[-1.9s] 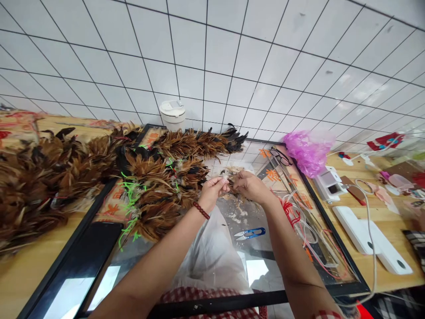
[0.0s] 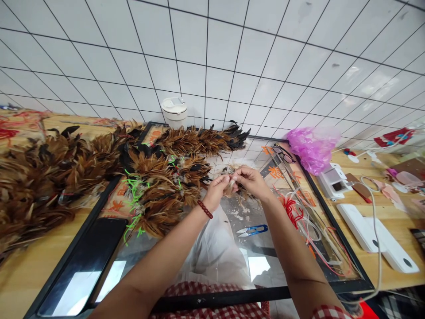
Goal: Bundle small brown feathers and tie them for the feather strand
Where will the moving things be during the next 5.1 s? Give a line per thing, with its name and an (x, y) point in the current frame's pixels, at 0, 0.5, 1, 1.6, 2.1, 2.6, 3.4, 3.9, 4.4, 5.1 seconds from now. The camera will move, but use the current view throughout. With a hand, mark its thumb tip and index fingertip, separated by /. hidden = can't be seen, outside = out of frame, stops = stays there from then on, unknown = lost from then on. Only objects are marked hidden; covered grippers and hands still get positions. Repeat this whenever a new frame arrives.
small brown feather bundle: (230, 182) (232, 180) (220, 177) (223, 176) (224, 177) (227, 177) (229, 177) (232, 180) (224, 178) (225, 178)
left hand: (232, 177)/(234, 180) (236, 180)/(234, 188) (222, 172)/(223, 176) (224, 172)/(225, 174) (226, 173)/(227, 175) unknown
right hand: (232, 177)/(234, 181) (233, 176)/(234, 181) (230, 190)/(226, 191) (231, 178)/(231, 180) (234, 177)/(230, 172) (236, 173)/(233, 167) (249, 169)/(249, 172) (232, 176)/(232, 180) (243, 177)/(245, 180) (232, 180)/(233, 184)

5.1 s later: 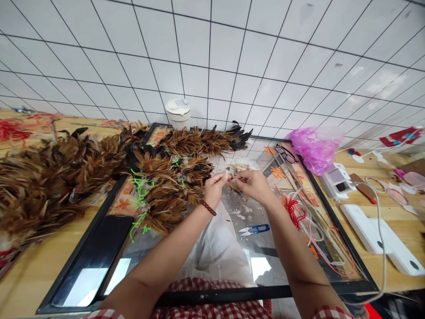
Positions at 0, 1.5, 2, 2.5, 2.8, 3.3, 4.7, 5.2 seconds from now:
small brown feather bundle: (227, 178) (223, 177) (225, 177) (224, 177) (223, 179) (225, 179) (233, 185) (234, 185)
left hand: (229, 175)/(230, 177) (224, 172)/(225, 177) (227, 172)/(227, 177) (227, 171)/(227, 175) (227, 172)/(226, 177) (229, 174)/(227, 173) (239, 185)/(235, 188) (239, 184)/(238, 185)
right hand: (234, 180)/(235, 184) (243, 184)/(243, 186) (246, 181)/(244, 180) (246, 180)/(247, 180) (246, 183)/(247, 184) (227, 180)/(231, 180) (235, 183)/(231, 177) (234, 182)/(235, 181)

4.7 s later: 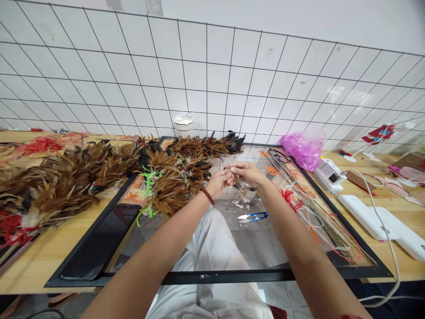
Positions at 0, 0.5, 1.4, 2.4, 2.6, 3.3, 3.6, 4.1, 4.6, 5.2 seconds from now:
left hand: (234, 173)/(232, 179) (234, 173)/(234, 176) (226, 169)/(227, 171) (233, 172)/(232, 176) (228, 169)/(228, 173) (239, 177)/(237, 179) (235, 174)/(233, 176) stops
right hand: (231, 172)/(228, 170) (229, 170)/(231, 172) (250, 169)/(246, 171) (236, 169)/(231, 164) (242, 179)/(236, 179) (241, 175)/(236, 174) (244, 168)/(240, 166) (238, 167)/(240, 166) (230, 171)/(231, 172) (229, 171)/(231, 173)

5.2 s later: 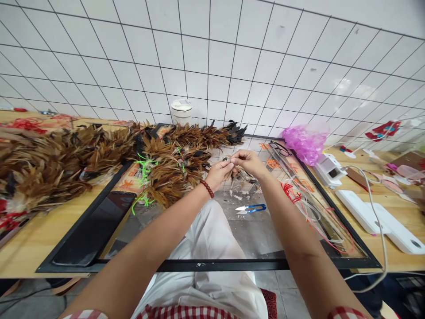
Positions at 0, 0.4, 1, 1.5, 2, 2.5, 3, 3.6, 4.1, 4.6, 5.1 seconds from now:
small brown feather bundle: (232, 165) (226, 166) (227, 165) (228, 167) (227, 165) (227, 165) (227, 165) (229, 165) (230, 165) (222, 167) (220, 168)
left hand: (235, 164)/(234, 168) (227, 159)/(227, 162) (231, 161)/(229, 164) (231, 162)/(230, 165) (231, 162)/(229, 165) (231, 162)/(230, 165) (230, 162)/(229, 164) (233, 163)/(232, 167) (235, 166)/(234, 169) (225, 159)/(225, 162) (224, 159)/(225, 162)
right hand: (229, 160)/(231, 163) (239, 172)/(233, 170) (242, 164)/(235, 165) (243, 156)/(241, 156) (235, 154)/(238, 156) (236, 153)/(240, 161) (237, 165)/(238, 169) (235, 159)/(232, 160) (228, 162)/(230, 165) (243, 186)/(236, 183) (242, 165)/(241, 164)

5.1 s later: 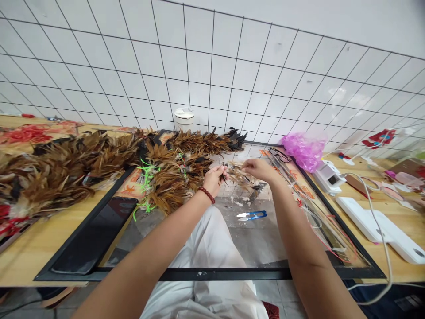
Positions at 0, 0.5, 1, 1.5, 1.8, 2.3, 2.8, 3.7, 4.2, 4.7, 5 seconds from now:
small brown feather bundle: (222, 174) (221, 172) (218, 172) (220, 174) (222, 175) (221, 173) (232, 176) (233, 177) (230, 179) (232, 180) (234, 180)
left hand: (226, 166)/(226, 168) (222, 166)/(224, 170) (221, 166)/(222, 170) (223, 165)/(223, 169) (224, 166)/(224, 171) (224, 166)/(224, 170) (236, 173)/(234, 177) (236, 175)/(237, 179) (234, 173)/(233, 177) (238, 175)/(236, 181) (240, 178)/(238, 183)
right hand: (243, 171)/(242, 170) (245, 168)/(242, 166) (237, 173)/(233, 172) (253, 172)/(251, 164) (245, 165)/(241, 163) (239, 161)/(238, 162) (239, 173)/(236, 172) (245, 163)/(244, 167) (236, 175)/(238, 177) (238, 168)/(237, 171) (236, 174)/(234, 174)

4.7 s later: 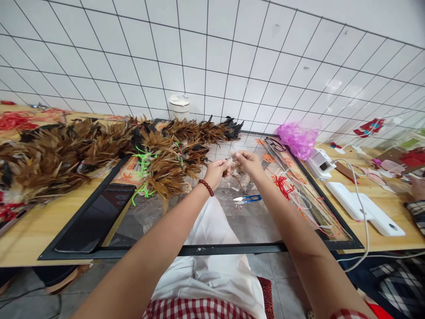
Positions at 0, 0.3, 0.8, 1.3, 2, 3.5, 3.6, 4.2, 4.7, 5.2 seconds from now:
small brown feather bundle: (228, 166) (230, 165) (219, 165) (221, 163) (223, 165) (226, 165) (226, 165) (227, 165) stops
left hand: (234, 161)/(232, 167) (236, 164)/(233, 169) (226, 155)/(226, 161) (224, 154)/(224, 159) (227, 156)/(227, 164) (229, 157)/(227, 164) (228, 157)/(226, 163) (231, 158)/(229, 166) (230, 158)/(227, 167) (234, 162)/(231, 170)
right hand: (234, 154)/(233, 157) (232, 159)/(230, 160) (234, 170)/(236, 172) (231, 164)/(234, 166) (225, 165)/(227, 167) (230, 156)/(231, 158) (230, 157)/(230, 158) (230, 158)/(231, 159) (228, 160)/(227, 159) (231, 162)/(228, 160)

